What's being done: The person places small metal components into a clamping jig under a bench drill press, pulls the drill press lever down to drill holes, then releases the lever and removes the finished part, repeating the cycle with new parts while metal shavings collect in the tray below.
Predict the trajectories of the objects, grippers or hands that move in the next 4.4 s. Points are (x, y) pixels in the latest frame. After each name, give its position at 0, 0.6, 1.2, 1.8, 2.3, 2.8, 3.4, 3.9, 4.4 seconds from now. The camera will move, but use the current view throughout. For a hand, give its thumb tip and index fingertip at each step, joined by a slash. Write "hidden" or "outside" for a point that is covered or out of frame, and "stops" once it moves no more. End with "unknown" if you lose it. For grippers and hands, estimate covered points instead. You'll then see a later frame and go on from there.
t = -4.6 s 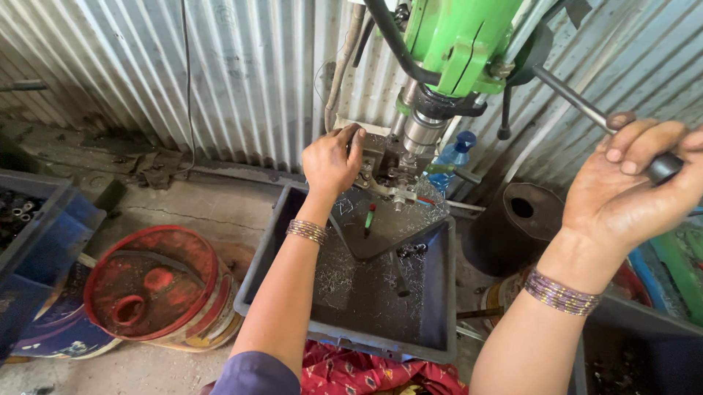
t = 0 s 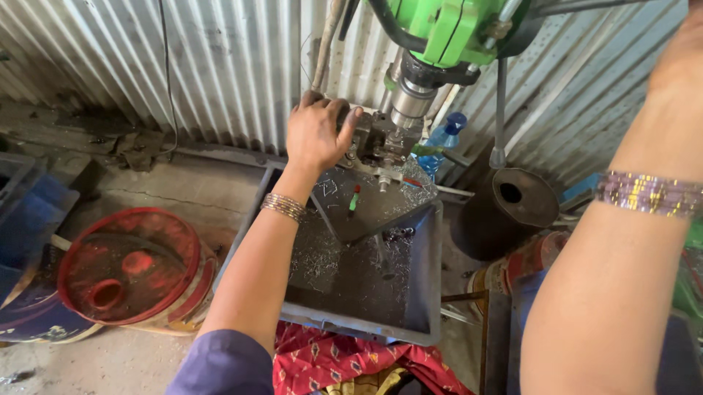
drill press feed lever with black knobs: (610, 3) (602, 50) (590, 59) (585, 64) (584, 65) (580, 68) (576, 70) (573, 80) (566, 90)
left hand: (357, 112)/(343, 108) (349, 105)/(346, 106) (348, 106)/(345, 108) (344, 105)/(341, 105) (342, 105)/(341, 105) (342, 104)/(340, 105) (342, 104)/(340, 106) (340, 107)/(340, 107) (341, 111)/(339, 111)
right hand: outside (677, 74)/(659, 104) (674, 91)/(652, 117) (675, 94)/(651, 120) (665, 101)/(642, 123) (662, 107)/(637, 128) (661, 115)/(637, 134) (662, 129)/(637, 146) (666, 144)/(640, 157)

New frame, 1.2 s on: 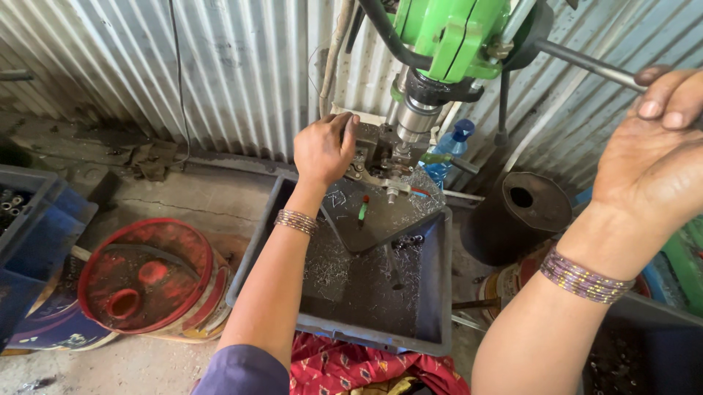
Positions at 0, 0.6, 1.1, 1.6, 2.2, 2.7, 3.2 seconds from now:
drill press feed lever with black knobs: (599, 68) (593, 73) (592, 74) (588, 77) (584, 79) (581, 89) (574, 99)
right hand: (686, 99)/(664, 125) (687, 102)/(663, 128) (677, 109)/(654, 131) (674, 115)/(649, 136) (673, 123)/(649, 142) (675, 137)/(649, 154) (679, 152)/(653, 165)

